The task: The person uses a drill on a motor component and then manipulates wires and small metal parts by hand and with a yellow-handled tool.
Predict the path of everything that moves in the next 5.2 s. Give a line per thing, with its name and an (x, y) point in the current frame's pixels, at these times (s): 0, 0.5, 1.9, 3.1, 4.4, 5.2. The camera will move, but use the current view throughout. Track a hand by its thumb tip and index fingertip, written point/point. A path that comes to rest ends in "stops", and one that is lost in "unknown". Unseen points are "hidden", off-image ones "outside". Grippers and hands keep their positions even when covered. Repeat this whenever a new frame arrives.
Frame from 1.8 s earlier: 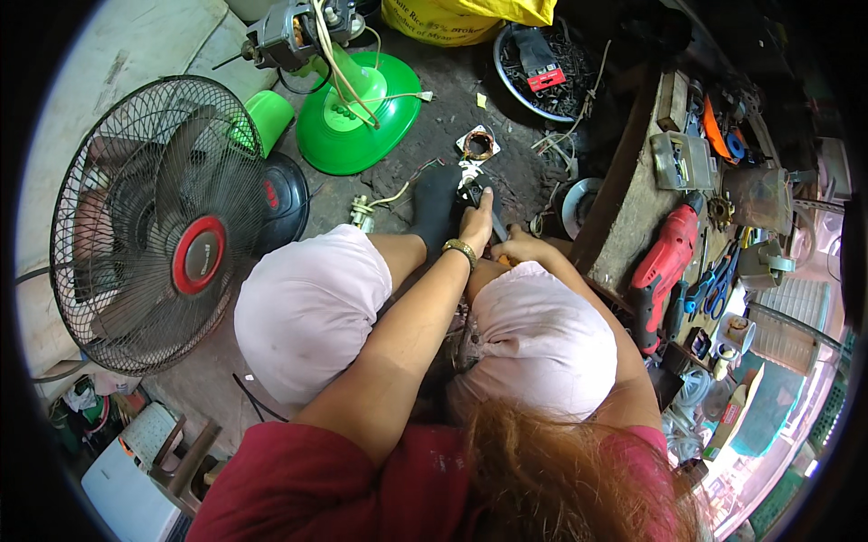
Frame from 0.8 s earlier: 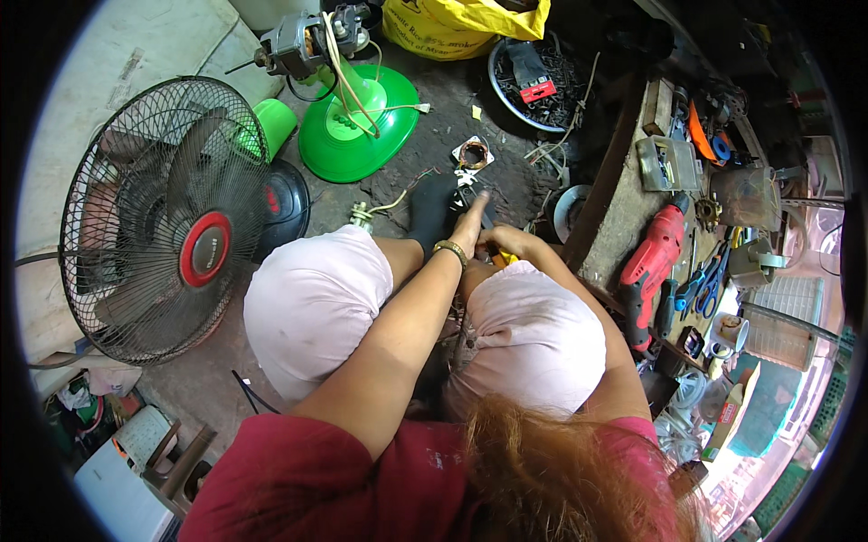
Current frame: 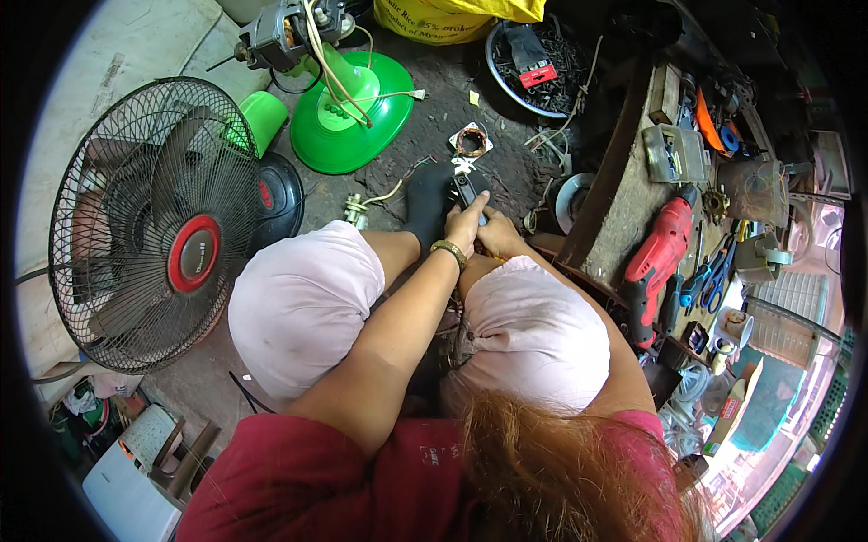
left hand: (486, 193)/(480, 203) (490, 195)/(474, 206) (489, 197)/(481, 206) (484, 201)/(473, 204) (459, 143)/(448, 134) (457, 164)/(445, 147)
right hand: (468, 228)/(487, 209) (473, 229)/(477, 221) (471, 227)/(482, 214) (470, 213)/(474, 206) (536, 347)/(551, 331) (489, 177)/(496, 163)

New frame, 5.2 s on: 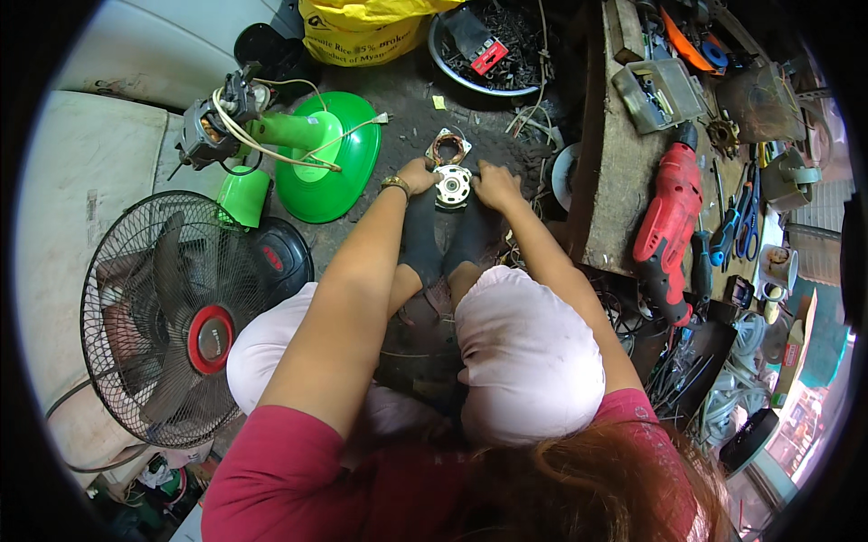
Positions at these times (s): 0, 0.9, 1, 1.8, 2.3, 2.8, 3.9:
red electric drill: (670, 206) (670, 206) (670, 206) (670, 206) (670, 206) (670, 206) (775, 245)
left hand: (444, 178)/(429, 164) (441, 184)/(435, 170) (441, 184)/(435, 171) (443, 185)/(435, 175) (440, 185)/(430, 180) (442, 183)/(432, 170) (458, 212)/(443, 171)
right hand: (475, 182)/(479, 165) (462, 198)/(474, 188) (464, 197)/(474, 187) (467, 188)/(468, 183) (464, 182)/(466, 182) (551, 233)/(532, 205) (738, 369)/(762, 297)

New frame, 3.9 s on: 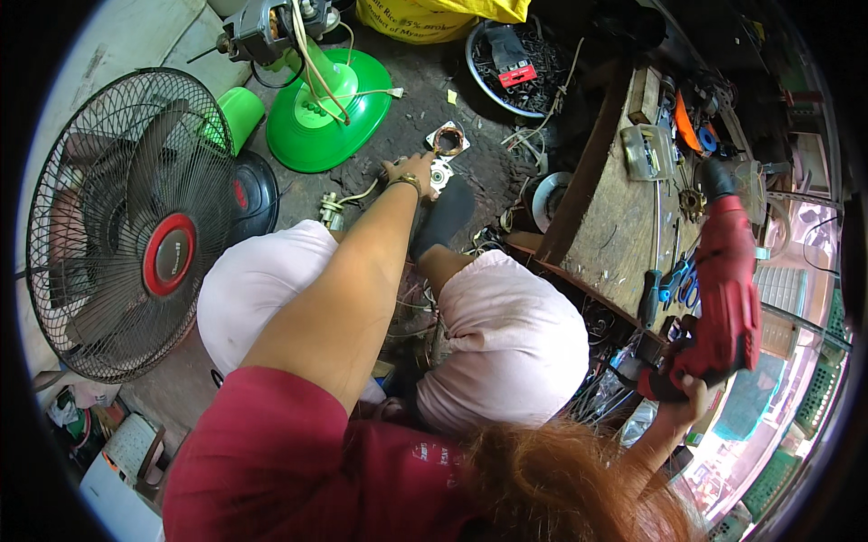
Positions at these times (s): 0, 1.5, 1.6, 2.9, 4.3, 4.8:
red electric drill: (726, 282) (518, 179) (517, 178) (497, 163) (485, 149) (485, 165)
right hand: (686, 371)/(706, 323) (545, 217)/(546, 176) (544, 217)/(545, 175) (514, 181)/(516, 157) (503, 167)/(501, 137) (510, 191)/(505, 146)

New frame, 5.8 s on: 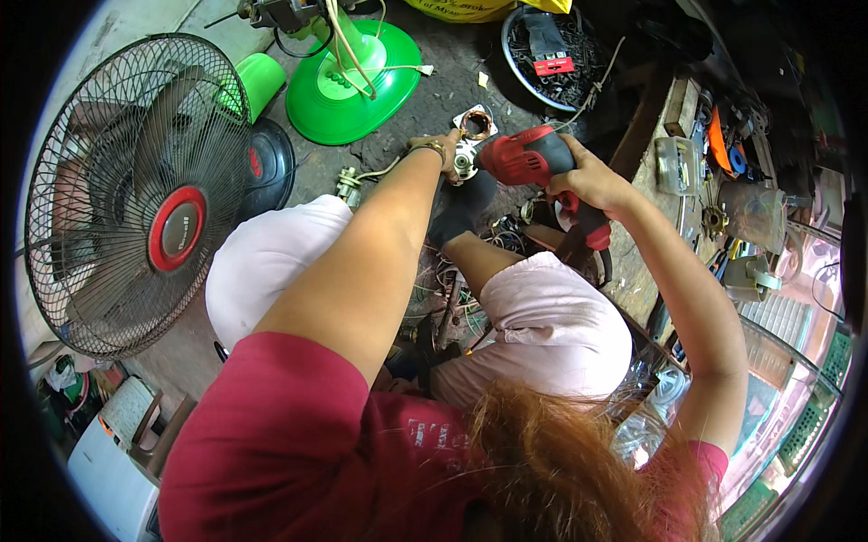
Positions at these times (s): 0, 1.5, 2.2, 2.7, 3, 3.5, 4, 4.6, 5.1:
red electric drill: (525, 157) (519, 143) (518, 126) (517, 122) (512, 122) (516, 122) (517, 122) stops
right hand: (550, 188)/(548, 140) (542, 159)/(539, 131) (544, 126)/(538, 120) (536, 120)/(531, 112) (528, 120)/(528, 115) (539, 121)/(538, 112) (537, 117)/(534, 119) (536, 118)/(535, 114) (533, 126)/(531, 118)

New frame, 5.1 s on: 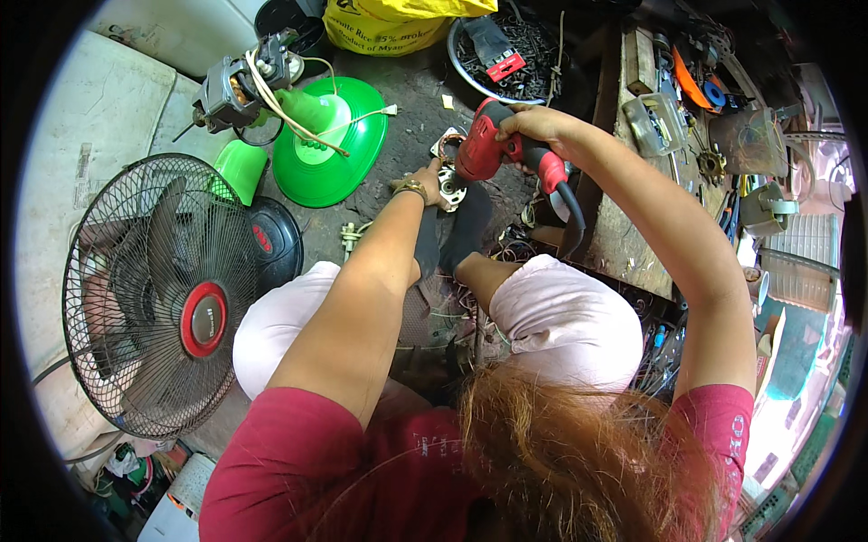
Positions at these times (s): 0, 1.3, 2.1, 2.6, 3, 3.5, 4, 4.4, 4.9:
red electric drill: (487, 141) (700, 324) (641, 256) (642, 248) stops
yellow-handled hand riveter: hidden (561, 362) (561, 362) (561, 362) (544, 341) (600, 389) (698, 412) (685, 402) (714, 403)
left hand: (447, 209)/(434, 165) (698, 339)/(681, 304) (632, 247)/(601, 243) (616, 234)/(578, 229) (635, 110)/(629, 96) (650, 107)/(655, 102) (637, 99)/(642, 100) (633, 105)/(640, 94) (698, 132)/(693, 129)
right hand: (497, 137)/(496, 129) (636, 360)/(719, 324) (646, 286)/(662, 250) (517, 356)/(555, 335) (514, 354)/(546, 329) (566, 395)/(580, 371) (652, 431)/(663, 372) (637, 427)/(650, 374) (676, 419)/(692, 361)

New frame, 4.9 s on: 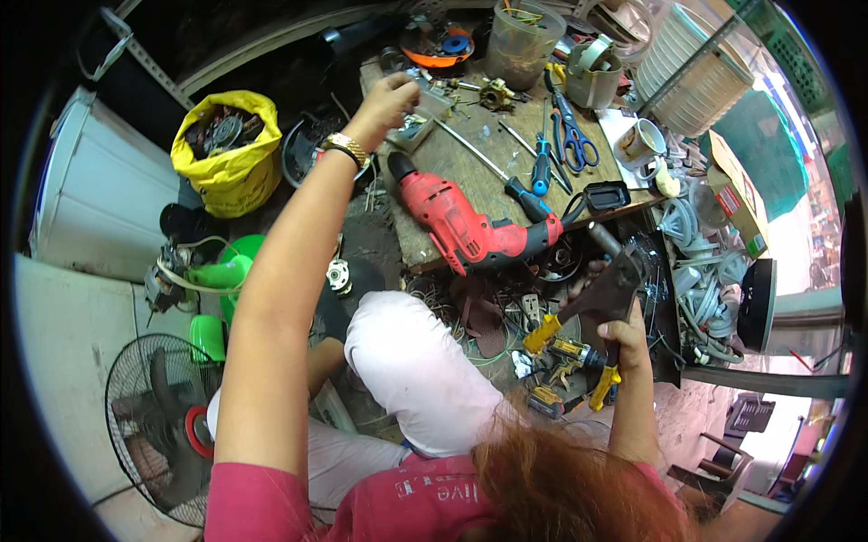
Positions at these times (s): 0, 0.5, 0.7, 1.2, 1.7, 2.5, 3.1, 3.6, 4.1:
yellow-handled hand riveter: (609, 290) (507, 315) (433, 295) (395, 281) (398, 281) (394, 284) (387, 286) (385, 280) (346, 256)
thin metal rivet: (411, 80) (274, 258) (325, 248) (351, 261) (363, 269) (373, 278) (366, 273) (359, 267) (312, 229)
left hand: (431, 96)/(431, 97) (267, 237)/(277, 239) (304, 237)/(316, 228) (349, 260)/(349, 260) (358, 266)/(356, 266) (363, 273)/(360, 272) (357, 271)/(355, 270) (347, 259)/(348, 255) (296, 224)/(292, 212)
right hand: (608, 334)/(596, 268) (529, 348)/(518, 284) (465, 320)/(452, 270) (420, 303)/(407, 269) (425, 302)/(423, 272) (425, 303)/(420, 273) (425, 307)/(418, 278) (419, 309)/(410, 277) (380, 282)/(368, 244)

